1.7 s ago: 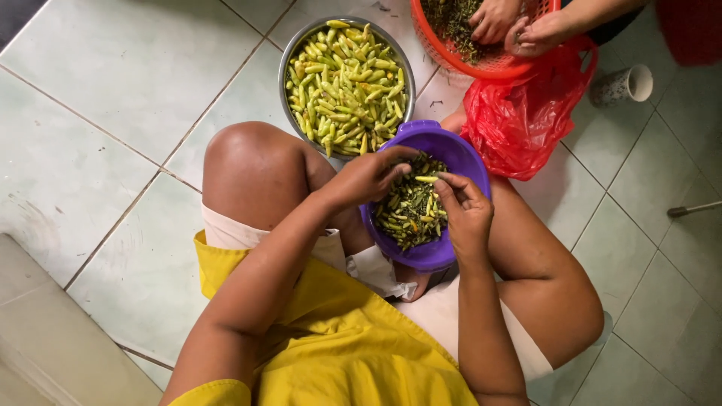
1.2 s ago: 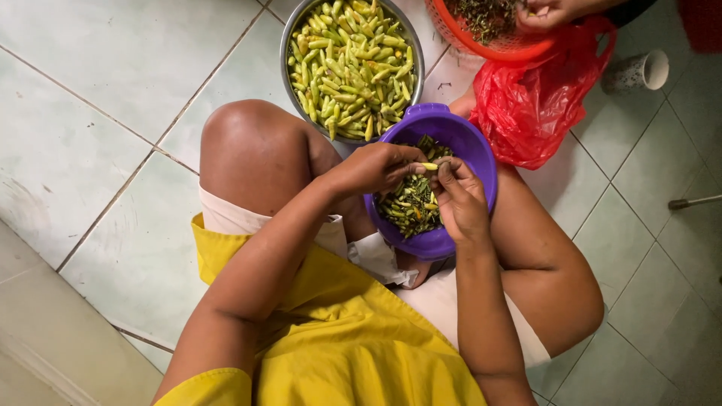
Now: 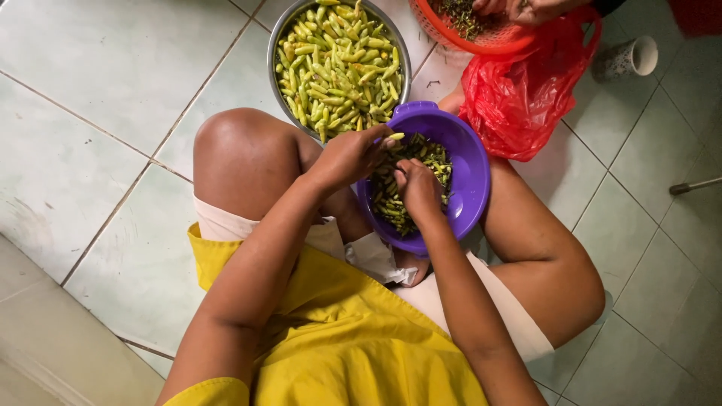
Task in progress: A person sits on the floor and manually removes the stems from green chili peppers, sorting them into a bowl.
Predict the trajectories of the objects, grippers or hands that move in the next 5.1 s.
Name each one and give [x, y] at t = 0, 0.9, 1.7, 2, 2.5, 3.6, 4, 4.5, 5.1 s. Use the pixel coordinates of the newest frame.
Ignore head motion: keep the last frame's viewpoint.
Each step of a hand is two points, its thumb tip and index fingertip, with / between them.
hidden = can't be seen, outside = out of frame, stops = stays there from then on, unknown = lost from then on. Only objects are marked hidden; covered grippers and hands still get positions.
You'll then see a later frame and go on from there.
pale green chili pepper: hidden [410, 161] [411, 177] [417, 157] [418, 149] hidden hidden hidden hidden
pale green chili pepper: hidden hidden hidden hidden hidden [407, 165] [381, 134] [360, 118] [332, 95]
left hand: [387, 142]/[390, 136] [401, 162]/[406, 152] [410, 169]/[419, 148] [409, 159]/[413, 150] [413, 155]/[414, 161] [418, 143]/[422, 139] [385, 111]/[387, 108] [364, 98]/[364, 95] [321, 69]/[328, 59]
right hand: [397, 174]/[397, 169] [411, 172]/[414, 169] [425, 176]/[425, 177] [429, 179]/[429, 175] [419, 174]/[423, 169] [423, 163]/[417, 169] [402, 163]/[401, 149] [405, 169]/[399, 156] [340, 148]/[329, 139]

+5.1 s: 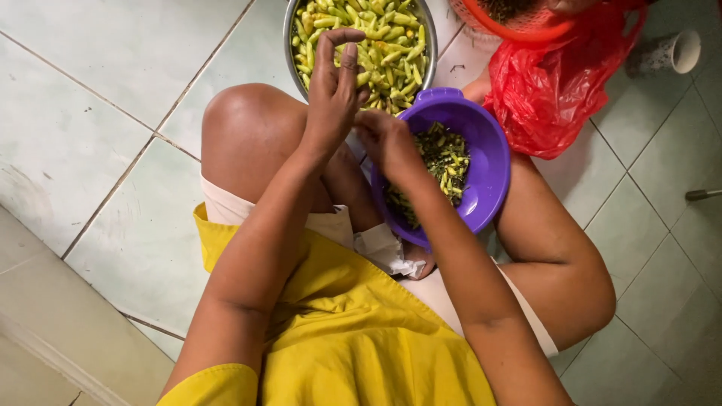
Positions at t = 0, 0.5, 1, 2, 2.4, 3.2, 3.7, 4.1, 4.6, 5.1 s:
left hand: [354, 48]/[362, 37] [349, 50]/[360, 38] [343, 49]/[351, 32] [354, 66]/[360, 41] [351, 67]/[353, 39] [346, 73]/[330, 31] [360, 75]/[346, 32] [369, 94]/[383, 64] [378, 112]/[394, 91] [388, 127]/[411, 120]
right hand: [361, 135]/[350, 124] [354, 94]/[352, 94] [347, 136]/[343, 132] [351, 92]/[348, 80] [364, 73]/[357, 72] [417, 47]/[422, 12] [417, 169]/[416, 154] [405, 177]/[411, 162] [428, 214]/[429, 201] [452, 216]/[452, 191]

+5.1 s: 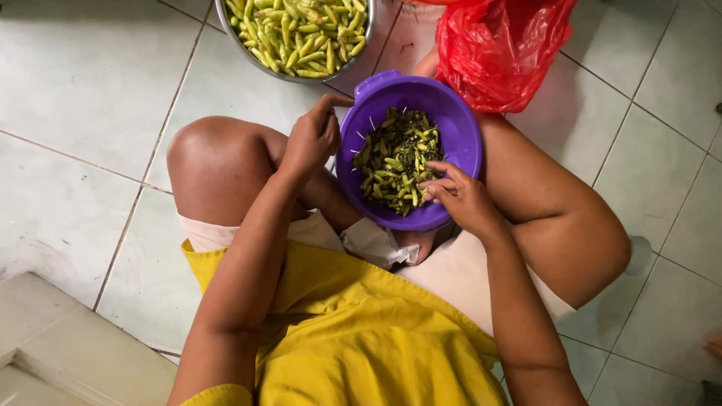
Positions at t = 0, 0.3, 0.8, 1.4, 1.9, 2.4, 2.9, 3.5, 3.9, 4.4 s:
small green chili pepper: [426, 193] [430, 185] [419, 177] [415, 180] hidden hidden hidden hidden hidden hidden
pale green chili pepper: hidden hidden hidden hidden hidden [413, 177] [408, 184] [385, 166] hidden hidden
left hand: [329, 121]/[352, 107] [359, 139]/[383, 130] [413, 183]/[424, 175] [407, 186]/[417, 196] [395, 174]/[413, 173] [404, 185]/[411, 167] [405, 191]/[410, 176] [384, 173]/[389, 156] [381, 173]/[397, 159] [389, 179]/[397, 160]
right hand: [433, 190]/[426, 165] [437, 184]/[439, 176] [426, 174]/[431, 170] [419, 178]/[418, 181] [425, 185]/[424, 176] [422, 179]/[420, 172] [412, 179]/[411, 183] [400, 175]/[401, 166] [429, 176]/[423, 164] [419, 170]/[416, 164]

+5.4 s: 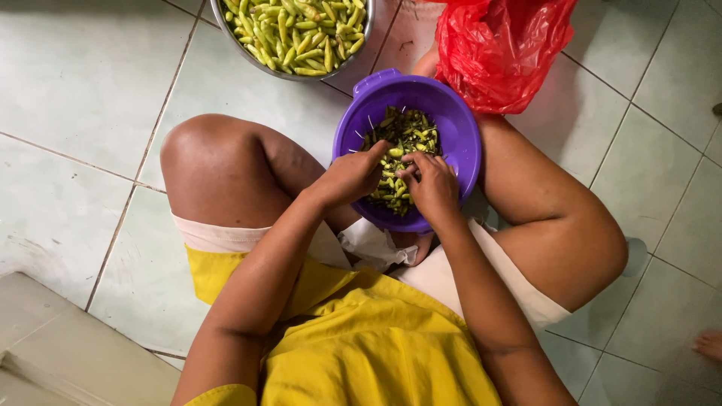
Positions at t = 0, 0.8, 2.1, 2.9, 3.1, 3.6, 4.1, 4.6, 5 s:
small green chili pepper: hidden hidden hidden [348, 11] [353, 61] [386, 163] [391, 162] hidden hidden
left hand: [376, 167]/[385, 147] [379, 169]/[384, 147] [366, 168]/[370, 116] [374, 169]/[379, 143] [374, 166]/[381, 137] [379, 176]/[388, 156] [380, 173]/[392, 159] [386, 179]/[394, 166] [393, 181]/[397, 173]
right hand: [399, 176]/[404, 162] [404, 144]/[396, 144] [376, 41]/[373, 29] [332, 7]/outside [358, 59]/[363, 38] [383, 167]/[385, 164] [395, 162]/[392, 162] [346, 52]/[346, 47] [341, 51]/[346, 37]

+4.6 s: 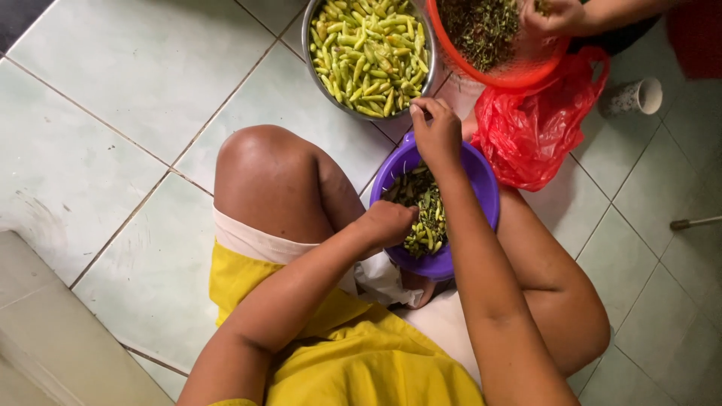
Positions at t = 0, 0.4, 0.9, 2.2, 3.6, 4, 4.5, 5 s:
small green chili pepper: hidden [406, 101] [412, 112] [412, 200] hidden hidden hidden hidden
left hand: [406, 222]/[413, 212] [409, 225]/[413, 219] [404, 219]/[411, 210] [401, 203]/[410, 178] [401, 199]/[413, 180] [402, 200]/[410, 184] [402, 198]/[405, 191] [398, 200]/[402, 198]
right hand: [412, 108]/[411, 104] [399, 103]/[405, 93] [409, 122]/[416, 111] [411, 203]/[413, 192] [438, 213]/[437, 200] [434, 200]/[437, 189] [444, 179]/[440, 170] [432, 216]/[430, 198]

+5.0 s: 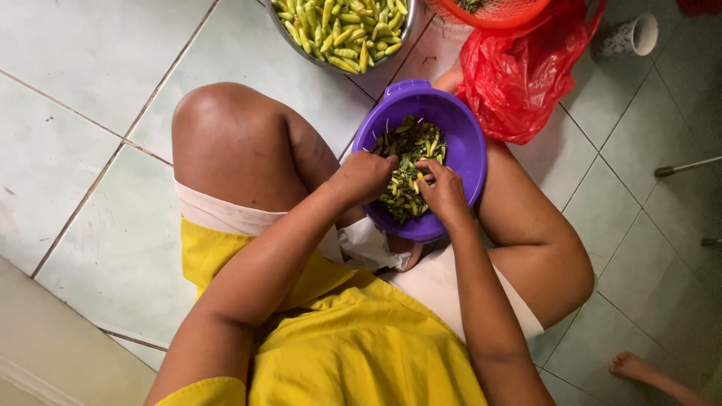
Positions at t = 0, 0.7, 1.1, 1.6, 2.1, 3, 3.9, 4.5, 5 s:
slender green chili pepper: hidden hidden hidden hidden [443, 167] [399, 180] hidden hidden hidden
left hand: [385, 167]/[389, 165] [383, 167]/[391, 147] [384, 167]/[393, 145] [382, 168]/[395, 129] [383, 170]/[393, 145] [386, 188]/[402, 155] [384, 182]/[402, 138] [382, 182]/[401, 143] [383, 182]/[401, 145]
right hand: [421, 184]/[419, 164] [415, 179]/[413, 164] [416, 181]/[417, 167] [398, 179]/[395, 165] [444, 178]/[449, 171] [405, 180]/[401, 183] [443, 189]/[450, 172] [412, 200]/[414, 189] [437, 185]/[437, 178]

